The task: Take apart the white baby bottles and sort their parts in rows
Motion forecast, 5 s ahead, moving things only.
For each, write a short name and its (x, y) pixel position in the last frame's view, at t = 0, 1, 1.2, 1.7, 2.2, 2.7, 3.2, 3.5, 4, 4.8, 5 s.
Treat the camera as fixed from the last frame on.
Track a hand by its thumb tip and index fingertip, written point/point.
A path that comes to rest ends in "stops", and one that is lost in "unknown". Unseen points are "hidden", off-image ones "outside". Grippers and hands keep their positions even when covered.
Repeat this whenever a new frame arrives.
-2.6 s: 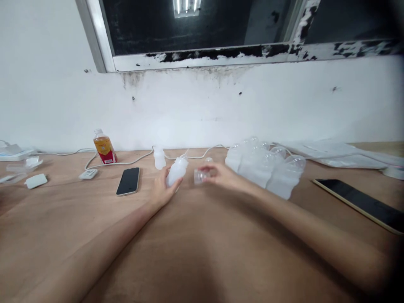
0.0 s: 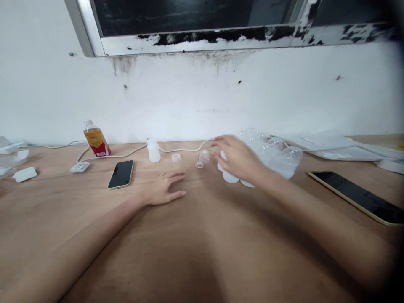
translucent screw ring: (176, 157) (176, 157) (178, 157) (173, 182) (178, 176) (179, 178) (181, 179) (181, 180) (184, 183) stops
clear silicone nipple: (199, 163) (199, 163) (197, 168) (190, 179) (192, 174) (191, 172) (192, 173) (183, 179) (185, 181) stops
left hand: (185, 193)/(188, 178) (181, 168)/(181, 158) (182, 162)/(181, 157) (179, 187)/(178, 177) (182, 184)/(178, 172) (183, 186)/(177, 176) (185, 187)/(179, 177) (185, 189)/(181, 178) (186, 190)/(186, 178) (185, 182)/(185, 182) (186, 183)/(184, 178)
right hand: (213, 158)/(209, 150) (194, 171)/(197, 159) (197, 163)/(198, 160) (191, 184)/(189, 178) (193, 178)/(189, 172) (194, 176)/(188, 168) (193, 177)/(190, 171) (189, 184)/(180, 181) (188, 181)/(185, 173) (190, 182)/(188, 182) (191, 179)/(187, 178)

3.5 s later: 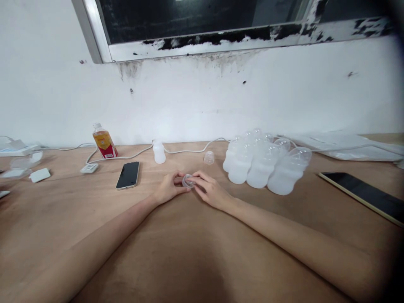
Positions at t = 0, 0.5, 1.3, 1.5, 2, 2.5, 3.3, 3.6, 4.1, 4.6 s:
white baby bottle: (159, 151) (159, 151) (159, 151) (159, 151) (159, 151) (159, 151) (159, 151) (159, 151) (161, 152) (185, 172)
translucent screw ring: (187, 181) (191, 183) (193, 186) (193, 183) (194, 184) (194, 181) (192, 185) (192, 183) (196, 175) (198, 174)
clear silicone nipple: (189, 180) (191, 182) (193, 183) (193, 181) (194, 182) (194, 179) (192, 183) (192, 181) (197, 173) (199, 172)
left hand: (191, 190)/(187, 179) (192, 191)/(192, 179) (191, 183)/(191, 183) (192, 184)/(190, 179) (189, 186)/(190, 184) (190, 185)/(190, 180) (190, 181)/(189, 180) (190, 186)/(188, 179) (168, 156)/(163, 150) (189, 179)/(186, 167)
right hand: (195, 185)/(185, 181) (193, 181)/(190, 174) (196, 183)/(193, 183) (196, 180)/(193, 179) (199, 184)/(191, 180) (197, 184)/(191, 178) (194, 179)/(191, 180) (193, 182)/(186, 178) (198, 169)/(195, 168) (200, 169)/(201, 165)

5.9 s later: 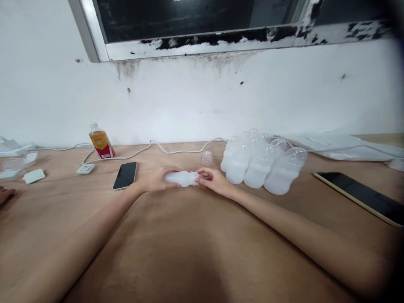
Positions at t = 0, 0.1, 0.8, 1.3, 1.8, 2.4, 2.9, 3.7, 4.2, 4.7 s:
white baby bottle: (181, 178) (182, 179) (185, 177) (182, 176) (186, 176) (173, 165) (177, 171) (179, 172) (183, 180) (182, 187)
translucent screw ring: (196, 178) (197, 179) (199, 178) (197, 174) (198, 177) (181, 156) (187, 164) (189, 166) (196, 175) (198, 178)
clear silicone nipple: (201, 178) (201, 177) (201, 175) (202, 174) (193, 163) (184, 152) (192, 159) (194, 161) (202, 173) (205, 175)
clear dome cap: (206, 157) (206, 157) (206, 157) (206, 157) (206, 157) (206, 153) (201, 187) (209, 169) (204, 173) (206, 175)
left hand: (181, 186)/(183, 173) (182, 187)/(185, 171) (184, 183)/(187, 171) (184, 183)/(185, 168) (178, 180)/(187, 172) (176, 172)/(171, 163) (181, 177)/(177, 168) (182, 179)/(178, 168) (186, 187)/(186, 172) (186, 181)/(191, 186)
right hand: (196, 179)/(195, 178) (198, 173)/(199, 186) (198, 168)/(198, 186) (196, 181)/(192, 169) (195, 168)/(197, 183) (197, 159)/(200, 150) (200, 189)/(195, 178) (217, 165)/(213, 165) (205, 175)/(202, 167) (205, 180)/(201, 170)

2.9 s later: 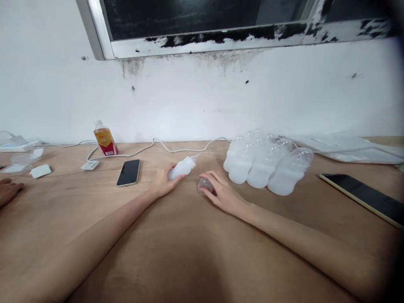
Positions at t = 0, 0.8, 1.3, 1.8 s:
white baby bottle: (181, 169) (182, 170) (186, 178) (185, 185)
translucent screw ring: (190, 162) (192, 164) (199, 174) (201, 176)
clear silicone nipple: (195, 157) (197, 159) (206, 171) (208, 174)
clear dome cap: (205, 186) (213, 168) (207, 171) (210, 174)
left hand: (184, 175)/(180, 166) (185, 177)/(182, 166) (189, 185)/(189, 171) (190, 179)/(194, 185)
right hand: (203, 188)/(198, 177) (221, 164)/(216, 164) (208, 173)/(206, 166) (208, 179)/(205, 169)

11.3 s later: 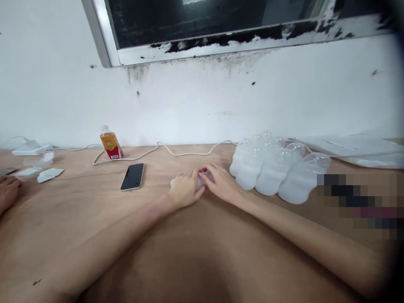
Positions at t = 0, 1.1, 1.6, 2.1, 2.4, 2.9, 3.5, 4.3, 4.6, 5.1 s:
white baby bottle: (184, 182) (193, 186) (181, 203) (171, 166) (175, 171) (197, 182) (189, 188) (172, 166) (165, 160) (165, 161)
translucent screw ring: hidden hidden (204, 200) (172, 150) (176, 160) (207, 179) (203, 188) (198, 191) (200, 193) hidden
clear silicone nipple: hidden hidden hidden (172, 141) (176, 155) (215, 179) (211, 188) (198, 188) (200, 190) hidden
clear dome cap: (203, 178) (204, 189) (211, 199) (204, 168) (212, 166) (222, 169) stops
left hand: (204, 185)/(202, 174) (204, 198)/(204, 190) (201, 204)/(206, 209) (172, 154)/(178, 154) (183, 164)/(182, 163) (195, 189)/(196, 180) (185, 198)/(195, 186) (181, 171)/(175, 166) (174, 167)/(166, 163) (211, 205)/(212, 178)
right hand: (201, 175)/(199, 174) (204, 184)/(202, 184) (208, 211)/(200, 195) (207, 166)/(208, 164) (211, 170)/(212, 170) (202, 180)/(201, 180) (203, 197)/(193, 186) (205, 196)/(193, 192) (198, 196)/(192, 180) (204, 182)/(207, 189)

